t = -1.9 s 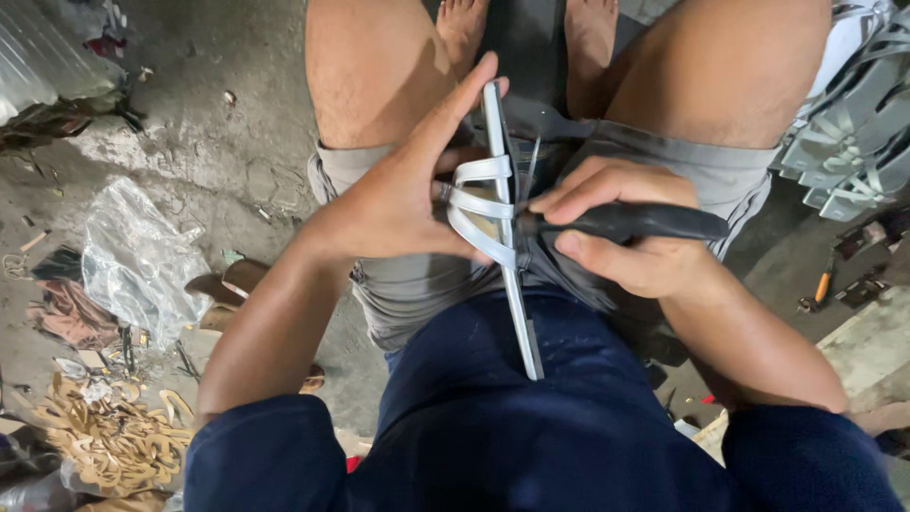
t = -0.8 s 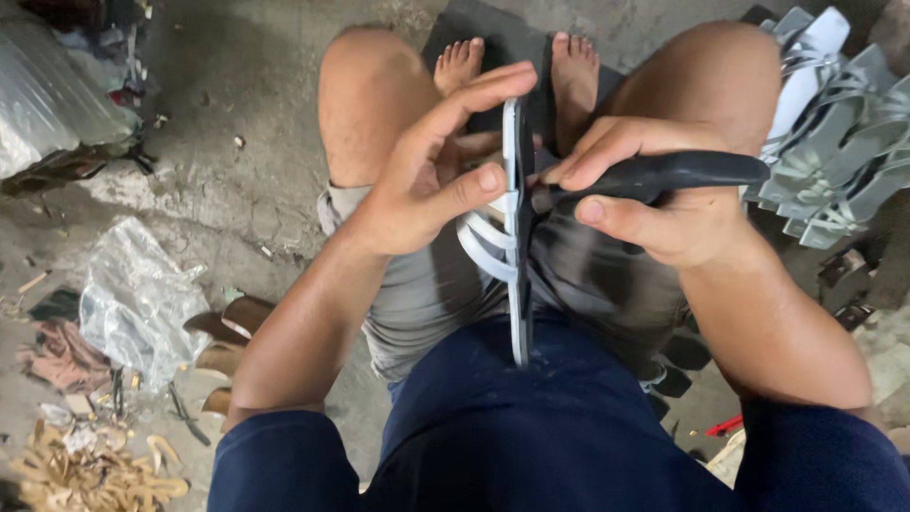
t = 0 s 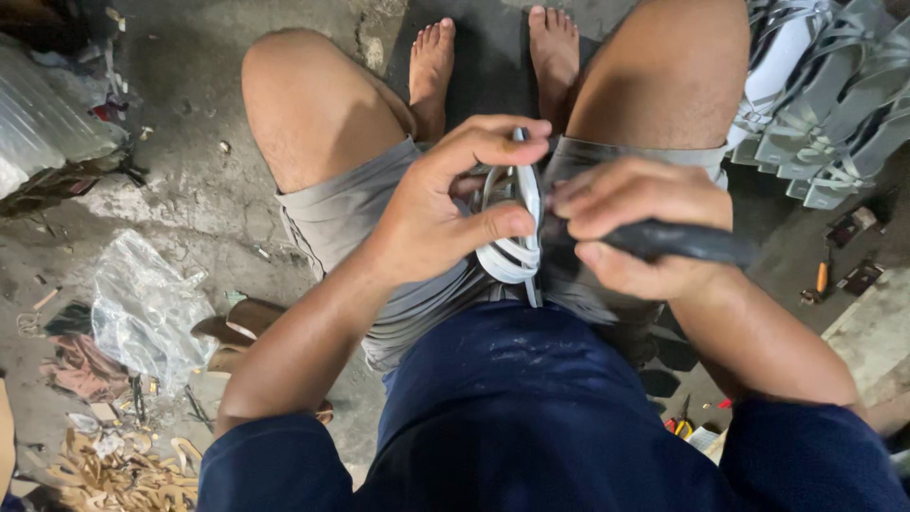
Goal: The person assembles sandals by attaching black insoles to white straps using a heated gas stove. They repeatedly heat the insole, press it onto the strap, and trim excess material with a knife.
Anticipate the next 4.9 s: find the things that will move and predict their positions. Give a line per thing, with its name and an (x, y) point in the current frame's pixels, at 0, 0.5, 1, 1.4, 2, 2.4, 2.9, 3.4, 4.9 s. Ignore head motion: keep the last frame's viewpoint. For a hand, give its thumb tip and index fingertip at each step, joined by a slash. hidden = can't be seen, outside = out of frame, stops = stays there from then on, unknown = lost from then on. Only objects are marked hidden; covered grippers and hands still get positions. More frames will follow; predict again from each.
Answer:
white strappy sandal with black sole: (520, 220) (522, 239) (519, 208) (518, 261) (524, 278) (526, 279) (532, 246) (502, 211) (493, 232)
black-handled hammer: (654, 239) (668, 236) (671, 285) (621, 291) (618, 283) (618, 271) (624, 287) (623, 315) (619, 322)
left hand: (527, 230)/(537, 159) (532, 237)/(539, 194) (527, 276)/(544, 130) (524, 303)/(547, 224) (526, 293)/(551, 248) (530, 288)/(554, 250) (545, 251)/(513, 185) (521, 285)/(471, 154) (518, 337)/(493, 195)
right hand: (585, 249)/(586, 225) (591, 250)/(591, 224) (593, 288)/(596, 262) (565, 295)/(563, 281) (567, 297)/(565, 283) (567, 289)/(560, 273) (570, 275)/(584, 245) (562, 315)/(573, 287) (571, 337)/(570, 322)

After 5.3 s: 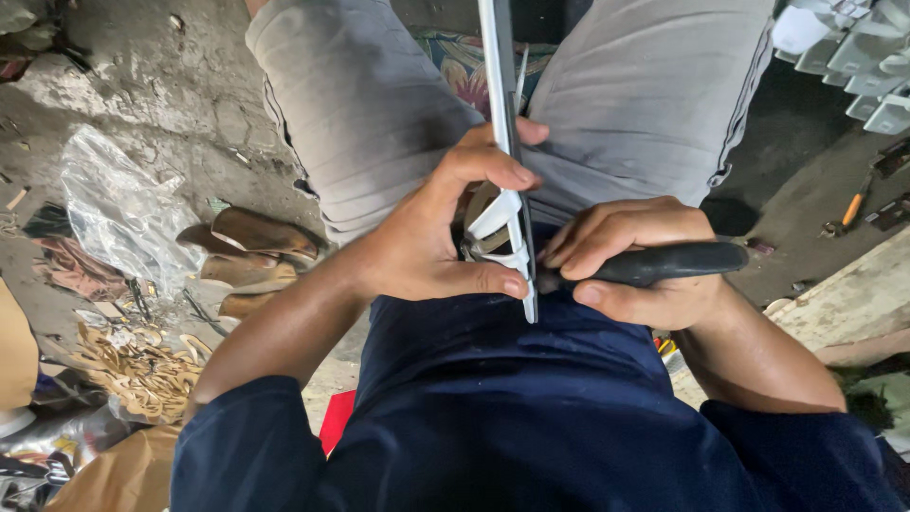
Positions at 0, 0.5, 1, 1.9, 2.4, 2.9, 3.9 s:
white strappy sandal with black sole: (508, 164) (512, 165) (503, 163) (517, 180) (541, 191) (467, 97) outside
black-handled hammer: (647, 265) (646, 263) (650, 260) (663, 236) (679, 238) (608, 220) (605, 190)
left hand: (522, 294)/(516, 182) (516, 285)/(526, 200) (512, 291)/(532, 193) (514, 286)/(524, 98) (531, 267)/(547, 123) (479, 64)/outside (441, 88)/(433, 44)
right hand: (573, 290)/(571, 270) (561, 291)/(562, 269) (572, 296)/(570, 273) (586, 282)/(586, 263) (595, 282)/(593, 256) (611, 242)/(601, 192) (870, 92)/outside

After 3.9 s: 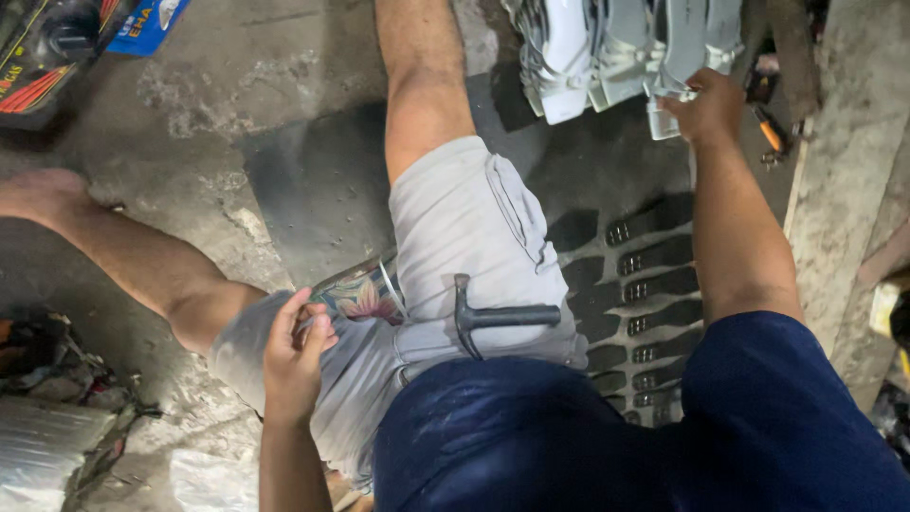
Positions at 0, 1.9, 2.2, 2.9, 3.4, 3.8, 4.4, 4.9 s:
white strappy sandal with black sole: (678, 64) (639, 24) stops
black sole: hidden hidden outside outside (430, 246) (435, 226) stops
white strappy sandal with tan underside: hidden hidden hidden hidden hidden outside outside (179, 280)

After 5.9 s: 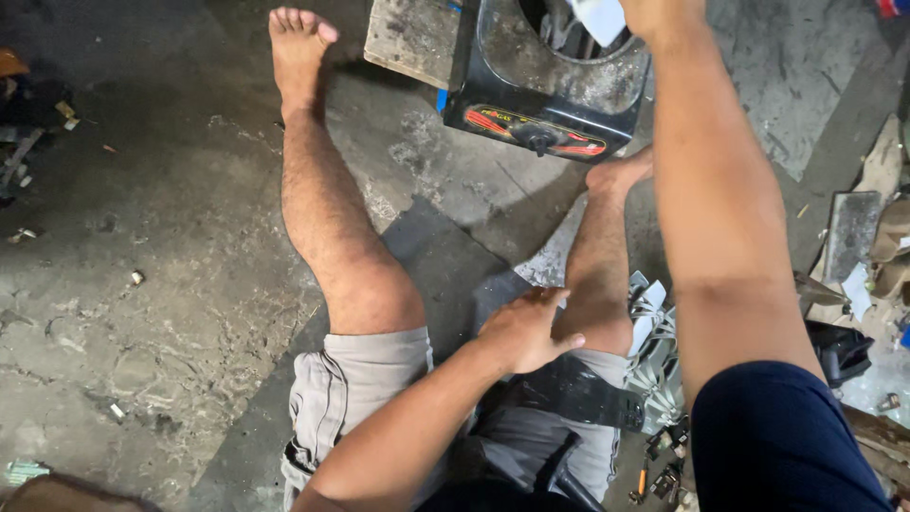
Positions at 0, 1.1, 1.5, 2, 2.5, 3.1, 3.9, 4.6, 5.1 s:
black sole: (576, 395) (561, 390) (544, 381) (618, 423) (582, 489) (565, 495) (583, 509) (557, 495) (591, 466)
white strappy sandal with tan underside: (597, 17) (557, 462) (549, 486) outside (580, 488) outside (567, 497) (546, 479) (595, 436)
left hand: (582, 342)/(562, 286) (528, 391)/(525, 315) (513, 420)/(512, 348) (526, 432)/(514, 366) (539, 430)/(553, 375) (539, 457)/(572, 412) (572, 474)/(572, 414) (548, 431)/(543, 397) (513, 508)/(515, 440)
right hand: (620, 19)/(631, 2) (569, 387)/(577, 360) (586, 376)/(588, 373) (626, 422)/(650, 402) (609, 465)/(605, 432) (574, 455)/(583, 434) (571, 452)/(581, 427) (560, 509)/(560, 467) (636, 441)/(648, 425)

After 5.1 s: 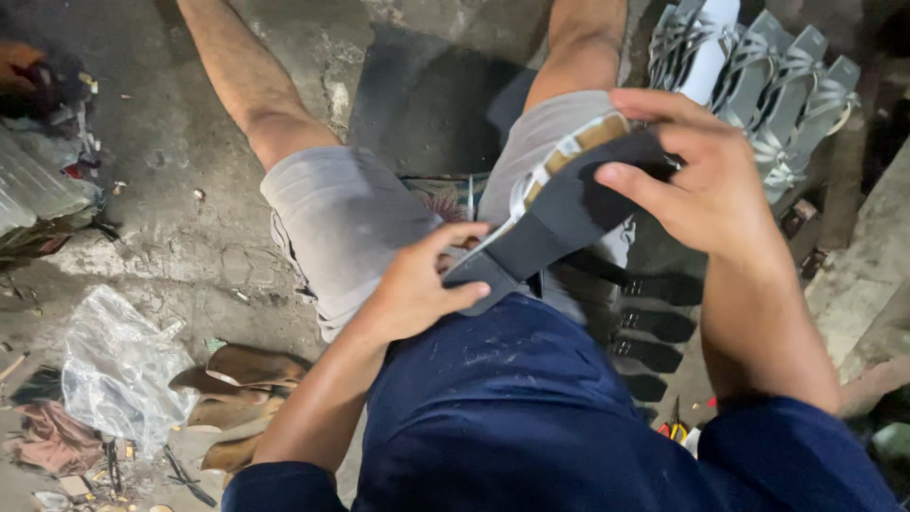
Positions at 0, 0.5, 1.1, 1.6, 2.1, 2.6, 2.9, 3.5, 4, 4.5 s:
black sole: (555, 220) (557, 206) (552, 245) (543, 255) (525, 246) (527, 243) (505, 177) (522, 193) (544, 203) (543, 202)
white strappy sandal with tan underside: (540, 182) (535, 161) (543, 203) (541, 200) (530, 186) (534, 166) (504, 216) (531, 217) (502, 204) (544, 205)
left hand: (484, 287)/(480, 225) (531, 239)/(522, 231) (533, 253)/(510, 153) (528, 221)/(526, 175) (509, 186)/(498, 183) (498, 171)/(497, 152) (430, 155)/(427, 122) (558, 228)/(567, 209) (562, 219)/(557, 212) (560, 227)/(552, 209)
right hand: (605, 173)/(622, 149) (587, 167)/(623, 137) (602, 204)/(606, 186) (559, 217)/(584, 190) (557, 190)/(558, 173) (577, 183)/(575, 150) (577, 238)/(581, 192) (571, 231)/(578, 212) (582, 212)/(587, 205) (594, 211)/(589, 193)

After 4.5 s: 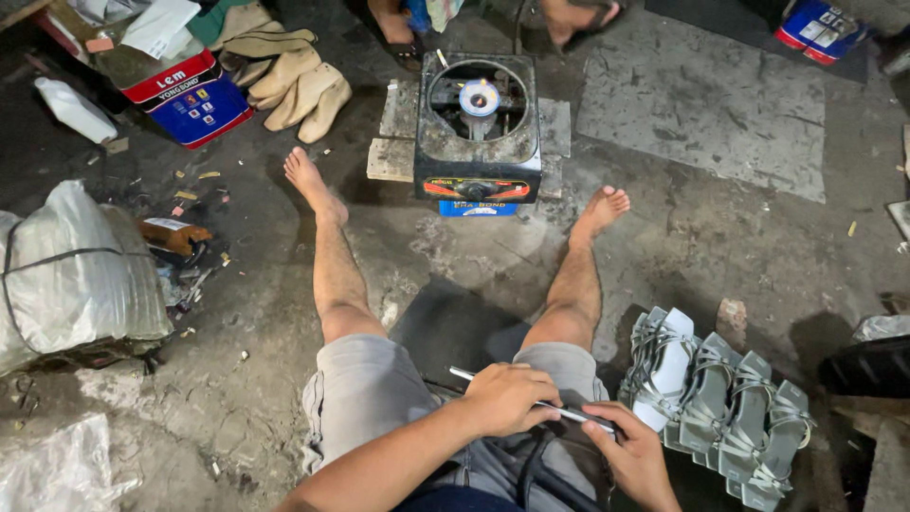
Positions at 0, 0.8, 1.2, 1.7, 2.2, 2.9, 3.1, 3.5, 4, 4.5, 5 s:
black sole: (547, 404) (540, 393) (546, 386) (617, 415) (555, 382) (512, 385) (514, 375) (552, 372) (548, 375) (545, 383) (553, 375)
white strappy sandal with tan underside: (547, 407) (541, 399) (548, 394) (623, 423) (558, 393) (513, 396) (515, 382) (534, 393) (529, 396) (538, 402) (528, 403)
left hand: (557, 421)/(553, 407) (550, 414)/(548, 401) (548, 411)/(549, 398) (627, 449)/(617, 417) (555, 415)/(544, 389) (524, 407)/(506, 380) (508, 387)/(502, 366) (530, 398)/(528, 377) (528, 399)/(520, 387) (523, 411)/(511, 388) (530, 418)/(515, 388)
right hand: (587, 425)/(585, 411) (612, 418)/(603, 408) (619, 413)/(611, 401) (657, 431)/(660, 415) (585, 399)/(580, 378) (537, 405)/(540, 384) (542, 394)/(546, 373) (538, 400)/(541, 385) (531, 407)/(539, 398) (548, 412)/(551, 399) (531, 415)/(535, 402)

